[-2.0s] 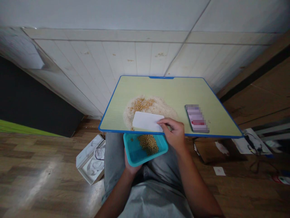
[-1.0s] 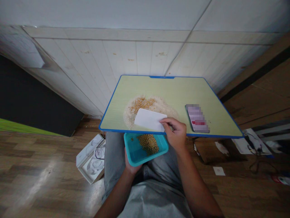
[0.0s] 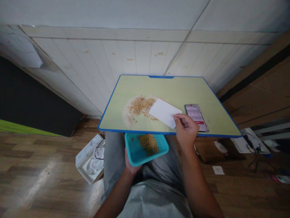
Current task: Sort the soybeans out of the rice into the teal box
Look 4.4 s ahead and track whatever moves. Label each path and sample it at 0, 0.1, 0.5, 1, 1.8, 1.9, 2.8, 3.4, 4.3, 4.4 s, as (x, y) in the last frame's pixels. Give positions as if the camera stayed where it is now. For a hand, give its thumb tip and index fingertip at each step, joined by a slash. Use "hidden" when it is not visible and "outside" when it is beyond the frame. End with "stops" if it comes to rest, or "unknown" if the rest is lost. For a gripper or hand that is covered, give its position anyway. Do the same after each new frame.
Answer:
white card: (165, 113) (166, 113) (167, 113) (166, 114) (163, 115) (163, 116) (161, 115) (159, 115) (157, 118) (156, 119)
right hand: (175, 118)/(172, 117) (176, 118)/(173, 118) (177, 118)/(173, 118) (176, 118)/(172, 118) (174, 119)/(171, 119) (174, 119)/(171, 119) (172, 119)/(169, 119) (170, 118)/(167, 118) (168, 120)/(165, 121) (168, 120)/(165, 121)

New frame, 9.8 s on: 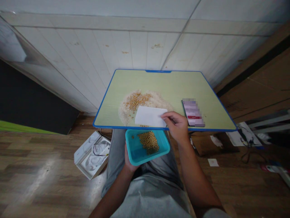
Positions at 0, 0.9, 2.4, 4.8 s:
white card: (151, 117) (159, 111) (162, 117) (170, 104)
right hand: (163, 117)/(160, 118) (171, 114)/(170, 114) (174, 116)/(172, 117) (175, 109)/(180, 105)

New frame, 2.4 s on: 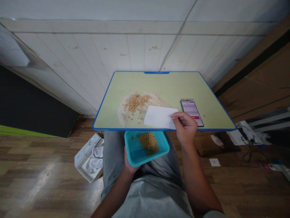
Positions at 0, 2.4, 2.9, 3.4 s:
white card: (161, 117) (168, 105) stops
right hand: (173, 117)/(171, 118) (173, 109)/(178, 105) stops

